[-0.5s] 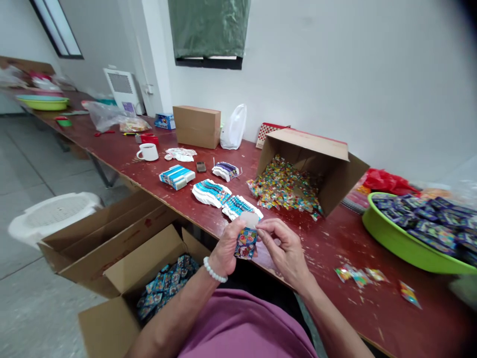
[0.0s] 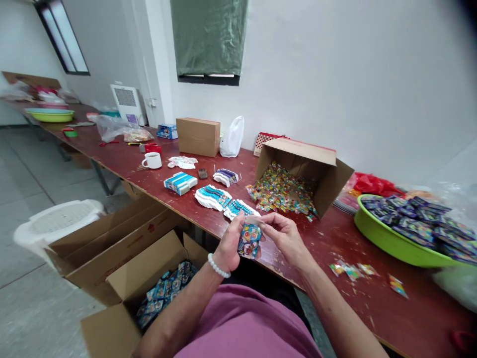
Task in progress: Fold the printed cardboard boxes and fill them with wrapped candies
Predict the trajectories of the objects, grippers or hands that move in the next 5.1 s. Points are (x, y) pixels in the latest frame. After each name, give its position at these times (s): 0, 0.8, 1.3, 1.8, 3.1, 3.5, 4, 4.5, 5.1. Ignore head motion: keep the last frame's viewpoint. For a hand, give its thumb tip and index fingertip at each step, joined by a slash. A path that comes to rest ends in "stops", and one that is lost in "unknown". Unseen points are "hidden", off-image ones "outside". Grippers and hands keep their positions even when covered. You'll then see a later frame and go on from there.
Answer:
blue printed candy box: (250, 241) (253, 232) (256, 227) (255, 227) (252, 221) (247, 221) (197, 231) hidden hidden
left hand: (247, 213)/(263, 218) (252, 214)/(260, 217) (253, 206)/(265, 214) (258, 208)/(265, 208) (253, 204)/(260, 204) (249, 204)/(253, 206) (205, 226)/(196, 226) (240, 216)/(238, 210) (250, 220)/(247, 215)
right hand: (259, 224)/(257, 225) (261, 213)/(260, 217) (265, 211)/(263, 215) (264, 219)/(262, 219) (253, 219)/(252, 208) (246, 233)/(245, 207) (293, 205)/(299, 199) (296, 211)/(302, 209) (277, 219)/(276, 213)

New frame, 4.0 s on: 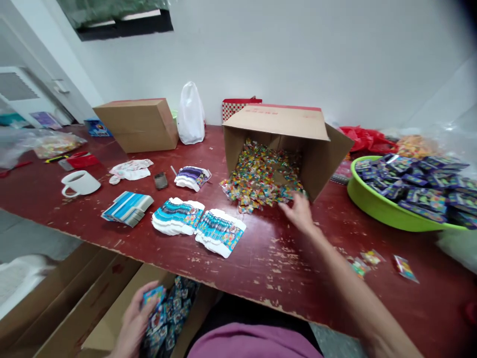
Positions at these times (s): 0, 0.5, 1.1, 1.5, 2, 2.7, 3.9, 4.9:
blue printed candy box: (230, 236) (230, 236) (232, 234) (236, 246) (239, 245) (250, 266) (248, 262) (242, 285)
left hand: (163, 290)/(156, 282) (212, 251)/(209, 239) (229, 243)/(224, 237) (236, 248)/(226, 250) (235, 247)/(231, 253) (253, 268)/(261, 263) (253, 266)/(236, 237) (238, 258)/(250, 263)
right hand: (278, 204)/(285, 192) (283, 203)/(289, 197) (263, 229)/(260, 221) (248, 228)/(245, 229) (252, 231)/(250, 227) (262, 240)/(261, 241) (254, 249)/(254, 234) (249, 260)/(246, 262)

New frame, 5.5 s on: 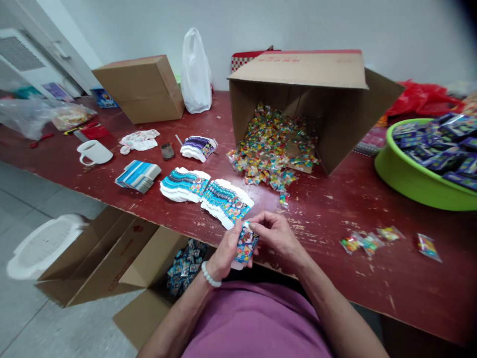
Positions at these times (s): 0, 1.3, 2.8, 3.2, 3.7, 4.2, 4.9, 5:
blue printed candy box: (244, 246) (225, 246) (240, 241) (240, 242) (237, 245) (169, 251) hidden hidden
blue printed candy box: (237, 209) (237, 209) (237, 209) (237, 209) (237, 209) (237, 209) (237, 229) (240, 243)
clear packet of colorful candy: (283, 200) (246, 220) hidden hidden hidden hidden hidden hidden
left hand: (240, 219)/(259, 232) (227, 248)/(222, 242) (236, 215)/(246, 215) (237, 217)/(248, 214) (238, 221)/(246, 218) (168, 237)/(171, 234) (228, 223)/(236, 215) (238, 237)/(255, 239)
right hand: (251, 225)/(253, 229) (255, 216)/(255, 214) (248, 226)/(246, 227) (244, 229)/(244, 229) (242, 236)/(240, 234) (251, 209)/(253, 199) (250, 209)/(252, 210) (250, 214)/(251, 215)

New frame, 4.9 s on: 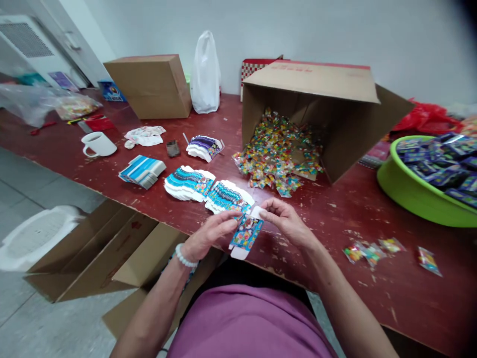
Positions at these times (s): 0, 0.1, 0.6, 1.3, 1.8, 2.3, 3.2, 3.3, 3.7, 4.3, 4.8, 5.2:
blue printed candy box: (247, 231) (253, 245) (262, 245) (259, 228) (263, 229) (265, 242) (262, 242) (263, 241) (260, 241) (252, 234) (249, 224) (251, 224)
clear packet of colorful candy: hidden hidden hidden hidden hidden hidden hidden hidden hidden hidden (287, 203) (278, 217)
left hand: (238, 224)/(244, 217) (250, 239)/(264, 242) (265, 254)/(276, 245) (268, 238)/(265, 232) (261, 230)/(254, 207) (264, 233)/(261, 226) (259, 220)/(269, 217) (259, 220)/(270, 218) (260, 222)/(267, 215) (258, 226)/(257, 219) (246, 218)/(236, 209) (251, 231)/(243, 218)
right hand: (259, 212)/(260, 213) (261, 216)/(260, 217) (258, 245)/(251, 218) (262, 223)/(257, 224) (266, 222)/(269, 213) (270, 223)/(269, 216) (268, 224)/(266, 225) (268, 221)/(266, 224) (269, 227)/(265, 232) (277, 193)/(280, 183) (294, 200)/(291, 203) (287, 214)/(285, 216)

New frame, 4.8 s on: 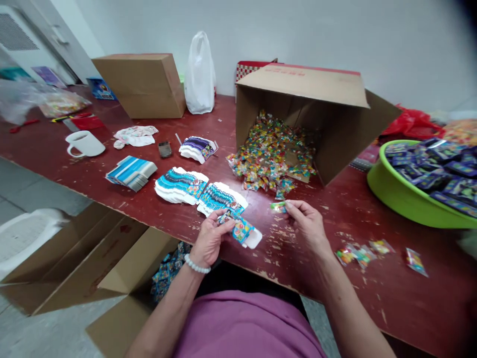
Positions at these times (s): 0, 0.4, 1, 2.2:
blue printed candy box: (240, 230) (241, 229) (253, 247) (245, 254)
clear packet of colorful candy: (279, 207) (270, 221) hidden hidden
left hand: (237, 223)/(227, 213) (242, 237)/(235, 222) (260, 255)/(261, 235) (243, 227)/(254, 229)
right hand: (286, 204)/(283, 206) (278, 218)/(276, 220) (260, 230)/(256, 231) (259, 239)/(255, 240)

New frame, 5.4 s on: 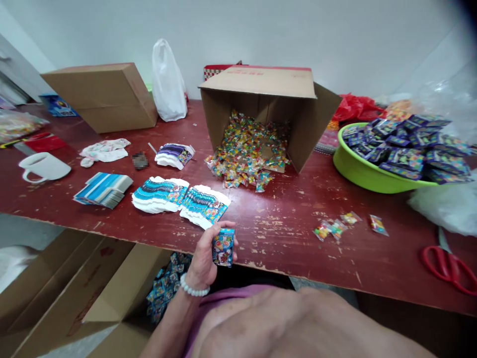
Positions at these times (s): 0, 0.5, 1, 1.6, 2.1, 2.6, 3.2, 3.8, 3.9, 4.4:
blue printed candy box: (223, 247) (223, 248) (205, 247) (216, 261) (134, 296) hidden hidden hidden hidden hidden
blue printed candy box: (215, 211) (215, 211) (215, 211) (215, 211) (215, 211) (211, 216) (221, 221) (226, 225) (226, 225) (234, 212)
left hand: (221, 226)/(232, 225) (223, 227)/(233, 226) (198, 230)/(212, 222) (207, 238)/(218, 231) (140, 290)/(130, 280) (205, 221)/(203, 210) (221, 226)/(229, 223) (233, 226)/(239, 229) (235, 225)/(240, 226) (239, 217)/(231, 203)

